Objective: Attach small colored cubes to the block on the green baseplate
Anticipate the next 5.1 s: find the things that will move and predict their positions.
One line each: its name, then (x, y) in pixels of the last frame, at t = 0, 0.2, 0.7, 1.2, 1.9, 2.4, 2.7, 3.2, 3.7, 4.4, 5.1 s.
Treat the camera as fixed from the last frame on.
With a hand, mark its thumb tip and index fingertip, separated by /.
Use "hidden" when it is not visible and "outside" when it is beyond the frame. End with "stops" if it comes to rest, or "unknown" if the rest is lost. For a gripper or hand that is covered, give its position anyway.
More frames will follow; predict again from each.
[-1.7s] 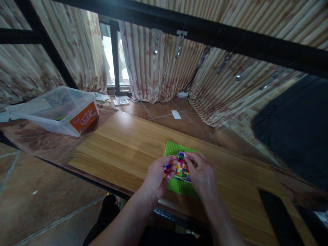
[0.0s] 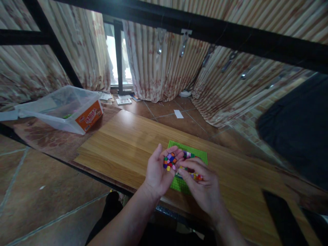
handful of small colored cubes: (170, 161) (169, 161) (174, 166) hidden hidden hidden hidden hidden (173, 165) (174, 161) (162, 162)
small pink cube: (174, 167) (173, 166) (184, 159) (184, 161) (190, 157) stops
small green cube: hidden hidden (180, 159) (180, 157) (177, 157) (177, 157) (178, 157) (182, 160) (195, 156) (195, 157) (191, 158)
small yellow cube: (169, 168) (168, 167) hidden hidden hidden hidden hidden hidden (170, 172) (172, 170) (161, 168)
left hand: (161, 144)/(175, 148) (160, 143)/(174, 147) (179, 154)/(181, 161) (187, 159)/(183, 167) (180, 156)/(178, 162) (178, 156)/(178, 162) (180, 157)/(179, 163) (184, 158)/(182, 165) (175, 153)/(181, 156) (169, 148)/(181, 145) (160, 151)/(167, 150)
right hand: (181, 169)/(177, 166) (175, 169)/(172, 167) (187, 161)/(182, 161) (186, 162)/(182, 162) (191, 157)/(191, 158) (188, 156)/(190, 153) (188, 156)/(189, 153) (194, 159)/(190, 158) (198, 159)/(195, 157) (200, 159)/(197, 158) (193, 158)/(192, 159)

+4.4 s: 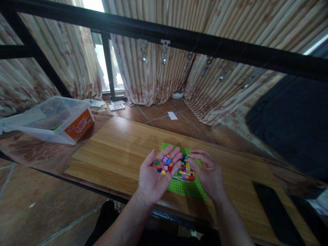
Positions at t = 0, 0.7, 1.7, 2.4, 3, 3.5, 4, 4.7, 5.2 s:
handful of small colored cubes: (165, 164) (154, 165) (161, 167) (163, 172) (164, 167) hidden hidden hidden hidden
small green cube: (157, 163) hidden (157, 164) hidden hidden (175, 164) (191, 156) (186, 157) (184, 156)
small yellow cube: (163, 172) (153, 172) (160, 174) (164, 178) (159, 175) hidden hidden hidden hidden
left hand: (159, 151)/(171, 147) (152, 155)/(159, 153) (154, 151)/(169, 155) (159, 152)/(173, 156) (163, 152)/(171, 159) (175, 159)/(172, 167) (170, 158)/(166, 162) stops
right hand: (190, 159)/(188, 158) (185, 159)/(184, 160) (189, 155)/(188, 152) (168, 169)/(160, 165) (175, 162)/(173, 162) (175, 164)/(171, 164) (194, 156)/(190, 154) (188, 159)/(187, 157) (186, 159)/(186, 157)

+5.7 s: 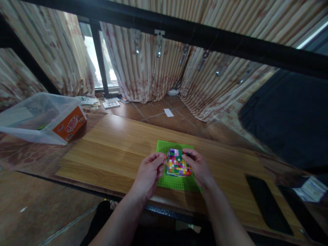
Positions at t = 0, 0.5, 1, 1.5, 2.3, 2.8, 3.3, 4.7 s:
small orange cube: (165, 156) (169, 157) (173, 160) (192, 149) (183, 149) stops
small purple cube: hidden hidden hidden (168, 157) (168, 156) (168, 157) (171, 157) (198, 149)
left hand: (168, 156)/(165, 160) (171, 157)/(170, 160) (176, 160)/(172, 164) (172, 156)/(168, 158) (171, 157)/(167, 158) (172, 157)/(168, 158) (175, 158)/(171, 159) (162, 154)/(170, 154)
right hand: (182, 155)/(183, 152) (180, 158)/(177, 154) (176, 162)/(172, 161) (194, 151)/(188, 149) (184, 150)/(181, 149) (183, 149)/(180, 148) (183, 149)/(180, 149) (198, 148)/(195, 147)

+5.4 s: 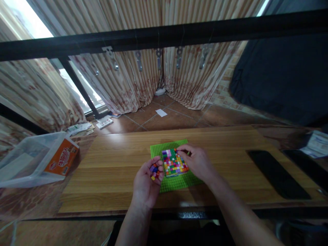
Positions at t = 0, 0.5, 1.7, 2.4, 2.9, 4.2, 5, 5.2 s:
small orange cube: hidden hidden (162, 171) (161, 165) (183, 148) (176, 150) stops
left hand: (154, 162)/(158, 159) (154, 161)/(157, 160) (146, 155)/(161, 155) (143, 156)/(158, 152) (155, 162)/(158, 160) (157, 162)/(158, 160) (151, 156)/(163, 157) (149, 155)/(163, 155)
right hand: (179, 152)/(175, 152) (179, 152)/(175, 151) (173, 148)/(173, 149) (162, 166)/(159, 166) (183, 150)/(182, 150) (177, 151)/(177, 148) (178, 148)/(176, 147) (171, 158)/(165, 155)

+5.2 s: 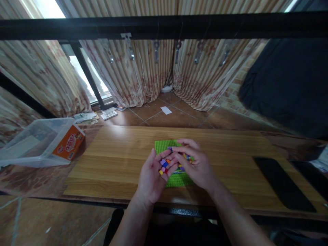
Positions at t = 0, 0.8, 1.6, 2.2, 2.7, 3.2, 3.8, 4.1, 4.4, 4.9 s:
handful of small colored cubes: (164, 165) (160, 166) (156, 166) (157, 166) (159, 163) (158, 160) (155, 160) (156, 160) (155, 160) (153, 160)
small orange cube: (169, 161) (192, 143) (182, 146) (181, 146) (182, 148) hidden hidden hidden hidden hidden
small red cube: hidden hidden hidden hidden (162, 167) (162, 165) (192, 148) (189, 148) (184, 148) (182, 148)
small yellow cube: (161, 172) (157, 171) (154, 172) (155, 172) (158, 170) (157, 168) (155, 167) (155, 167) (154, 167) (153, 168)
left hand: (155, 149)/(170, 150) (161, 157)/(164, 152) (159, 156)/(161, 152) (160, 157)/(162, 152) (154, 151)/(163, 150) (147, 148)/(160, 146) (146, 150)/(156, 147) (147, 150)/(157, 147) (146, 150)/(156, 147) (144, 149)/(155, 148)
right hand: (178, 154)/(172, 150) (192, 143)/(190, 143) (184, 146)/(180, 146) (182, 145)/(179, 146) (188, 141)/(184, 140) (162, 167)/(158, 164) (192, 148)/(187, 143) (190, 149)/(186, 148) (185, 149)/(183, 148) (184, 151)/(184, 147)

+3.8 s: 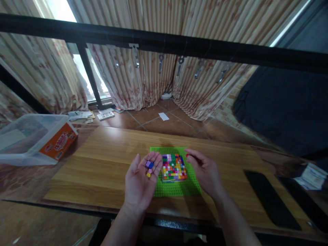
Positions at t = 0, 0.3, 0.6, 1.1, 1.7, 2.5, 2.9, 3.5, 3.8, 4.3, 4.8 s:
small red cube: (188, 158) (184, 157) (179, 156) (177, 156) stops
small yellow cube: (149, 175) (149, 175) (148, 174) (146, 175) (146, 175) (151, 175) (152, 175) (162, 167) (189, 155) (180, 158) (182, 157)
left hand: (141, 156)/(152, 153) (143, 156)/(153, 154) (142, 156)/(152, 154) (140, 155)/(151, 155) (140, 155)/(151, 154) (142, 155)/(155, 155) (139, 154)/(155, 153) (142, 156)/(155, 154) (145, 158)/(153, 159) stops
right hand: (188, 157)/(183, 152) (185, 158)/(181, 157) (180, 158)/(179, 156) (179, 160)/(179, 156) (178, 159)/(180, 155) (178, 159)/(178, 154) (158, 176)/(155, 176) (164, 170)/(161, 168) (189, 156)/(187, 154) (181, 160)/(177, 158) (183, 157)/(180, 158)

